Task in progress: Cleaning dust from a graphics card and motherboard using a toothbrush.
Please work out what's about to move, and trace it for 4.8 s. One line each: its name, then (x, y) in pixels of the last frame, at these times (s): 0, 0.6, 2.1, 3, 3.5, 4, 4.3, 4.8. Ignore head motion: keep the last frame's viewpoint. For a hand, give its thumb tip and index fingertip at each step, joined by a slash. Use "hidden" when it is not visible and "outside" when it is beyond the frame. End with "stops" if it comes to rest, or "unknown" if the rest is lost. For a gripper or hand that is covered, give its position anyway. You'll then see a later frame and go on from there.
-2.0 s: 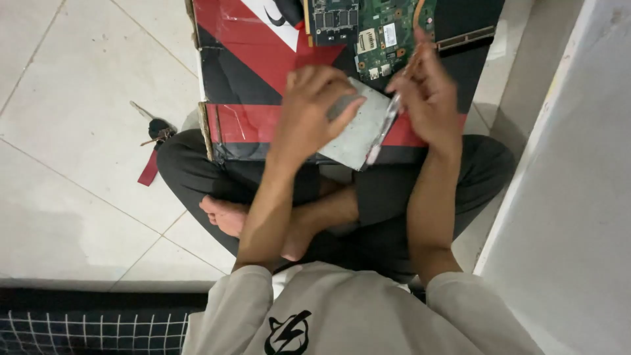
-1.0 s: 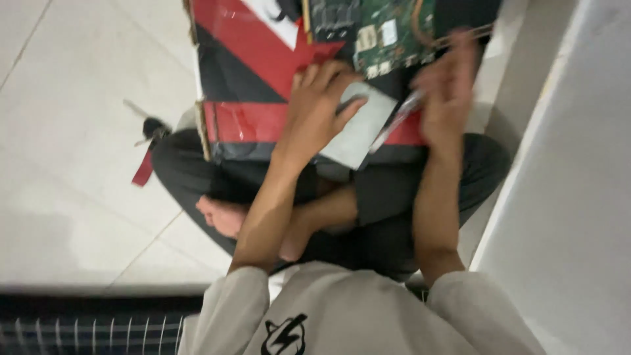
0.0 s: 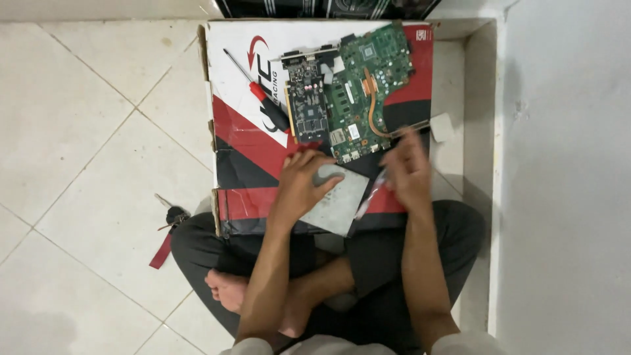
toothbrush with orange and clear handle: (383, 177) (379, 180) (396, 160) (399, 167) (392, 167) (392, 165) (401, 169) (404, 176)
slim silver optical drive: (330, 198) (334, 207) (344, 196) stops
left hand: (342, 181)/(336, 162) (343, 180)/(338, 167) (340, 167)/(337, 166) (343, 164)/(339, 165) (351, 163)/(347, 159) stops
right hand: (390, 157)/(404, 127) (384, 159)/(393, 132) (409, 143)/(425, 118) (408, 153)/(426, 127) (399, 151)/(418, 124) (397, 149)/(415, 123) (416, 147)/(437, 122) (421, 155)/(411, 155)

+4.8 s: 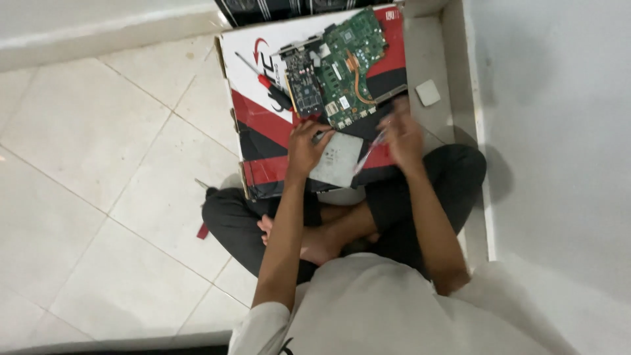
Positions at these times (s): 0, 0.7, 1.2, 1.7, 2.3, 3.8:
toothbrush with orange and clear handle: (381, 135) (376, 194) (377, 195) (406, 182) (432, 196) hidden
slim silver optical drive: (334, 158) (333, 164) (326, 174) (314, 170) (302, 182) (317, 186)
left hand: (333, 132)/(330, 130) (327, 195)/(325, 142) (325, 206)/(319, 156) (313, 197)/(305, 153) (315, 216)/(294, 174) (336, 198)/(294, 168)
right hand: (390, 115)/(382, 118) (353, 174)/(359, 163) (350, 175)/(352, 175) (385, 157)/(387, 161) (412, 170)/(425, 148) (377, 212)/(379, 211)

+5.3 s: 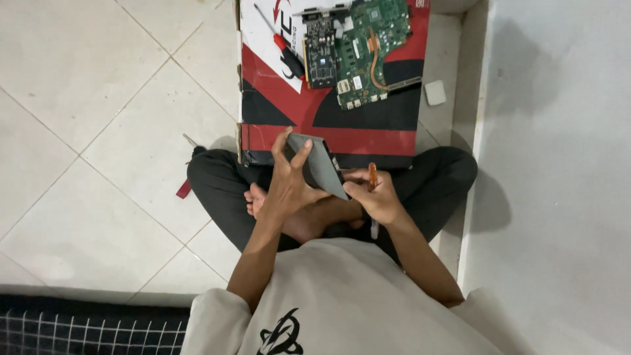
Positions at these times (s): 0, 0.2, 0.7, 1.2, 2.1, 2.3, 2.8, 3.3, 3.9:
toothbrush with orange and clear handle: (374, 199) (377, 195) (376, 199) (389, 194) (388, 184) (389, 183) (383, 180) (423, 161) (402, 198)
slim silver optical drive: (318, 166) (324, 159) (324, 165) (274, 129) (270, 122) stops
black graphics card: (321, 49) (321, 49) (321, 49) (321, 49) (315, 56) (309, 59) (320, 163) (325, 180) (344, 195)
left hand: (336, 187)/(311, 140) (338, 184)/(310, 131) (335, 193)/(320, 139) (279, 165)/(266, 116) (326, 70)/(296, 41) (315, 79)/(293, 44) (313, 193)/(314, 164) (328, 198)/(335, 176) (341, 223)/(359, 199)
right hand: (346, 188)/(344, 178) (352, 183)/(351, 172) (348, 193)/(348, 178) (370, 168)/(362, 164) (375, 155)/(368, 156) (376, 156)/(369, 156) (405, 149)/(375, 154) (440, 163)/(431, 164) (423, 197)/(402, 195)

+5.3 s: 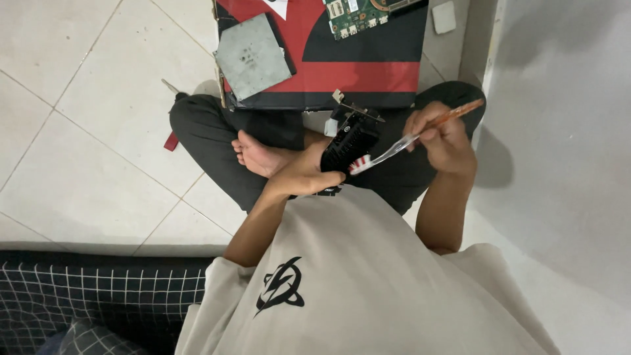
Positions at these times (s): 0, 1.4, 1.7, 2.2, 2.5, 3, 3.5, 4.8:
toothbrush with orange and clear handle: (416, 136) (415, 136) (419, 135) (444, 127) (454, 122) (438, 126) (404, 145) (389, 179)
black graphics card: (349, 144) (354, 149) (354, 151) (351, 152) (351, 152) (354, 140) (347, 131) (388, 168)
left hand: (336, 177)/(343, 166) (342, 186)/(350, 161) (347, 178)/(356, 157) (343, 186)/(349, 169) (342, 182)/(347, 172) (370, 140)/(348, 117) (322, 135)/(339, 108) (362, 164)/(365, 143)
right hand: (430, 131)/(417, 131) (435, 133)/(422, 133) (440, 133)/(423, 133) (467, 124)/(455, 122) (473, 122)/(462, 122) (449, 109)/(429, 123) (389, 139)/(381, 135) (413, 174)/(380, 177)

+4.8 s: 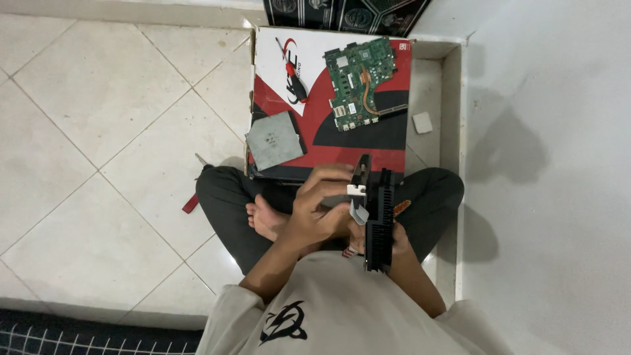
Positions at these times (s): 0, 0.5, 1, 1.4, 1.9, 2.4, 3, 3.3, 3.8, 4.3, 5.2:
toothbrush with orange and clear handle: (378, 229) (379, 229) (376, 230) (390, 226) (400, 236) (397, 244) (384, 222) (374, 211) hidden hidden (318, 183)
black graphics card: (376, 214) (380, 215) (376, 215) (371, 204) (374, 213) (375, 223) (357, 212) (306, 195) (281, 202) (284, 198) (263, 187)
left hand: (354, 203)/(357, 188) (360, 205)/(360, 192) (356, 201)/(354, 192) (342, 206)/(339, 190) (358, 206)/(345, 200) (360, 219)/(352, 213) (333, 205)/(345, 194) (278, 192)/(291, 184) (272, 204)/(270, 183) (282, 216)/(262, 180) (257, 201)/(252, 186)
right hand: (397, 224)/(370, 227) (405, 220)/(370, 227) (394, 223)/(365, 236) (386, 223)/(370, 202) (375, 243)/(377, 223) (374, 256)/(378, 206) (357, 213)/(360, 185) (353, 207)/(353, 193) (301, 201)/(299, 191) (302, 196)/(300, 195) (310, 178)/(305, 183)

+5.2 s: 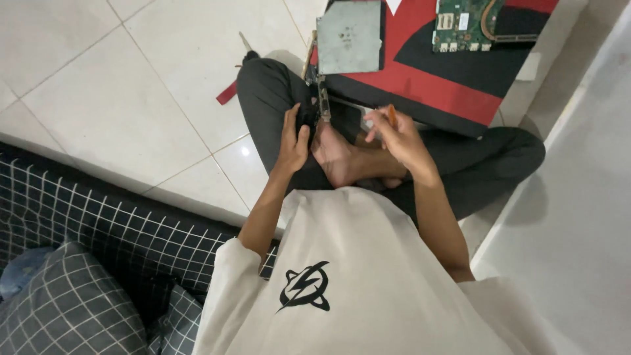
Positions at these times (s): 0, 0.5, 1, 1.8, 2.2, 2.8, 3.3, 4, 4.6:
toothbrush with orange and clear handle: (385, 123) (381, 136) (388, 133) (369, 153) (421, 149) (446, 143) (452, 128) (453, 130) (461, 88)
black graphics card: (314, 108) (305, 108) (276, 101) (270, 99) (305, 103) (381, 131) (383, 137) (392, 131) (414, 120)
left hand: (305, 125)/(301, 103) (284, 123)/(294, 102) (254, 88)/(264, 90) (239, 93)/(255, 85) (277, 90)/(325, 81) (361, 101)/(394, 120) (369, 105)/(394, 129) (378, 115)/(395, 125) (388, 101)/(395, 96)
right hand: (377, 116)/(367, 118) (369, 133)/(361, 134) (386, 137)/(375, 133) (364, 156)/(358, 167) (424, 138)/(411, 147) (471, 133)/(455, 138) (468, 116)/(455, 124) (453, 126)/(457, 133) (465, 94)/(458, 93)

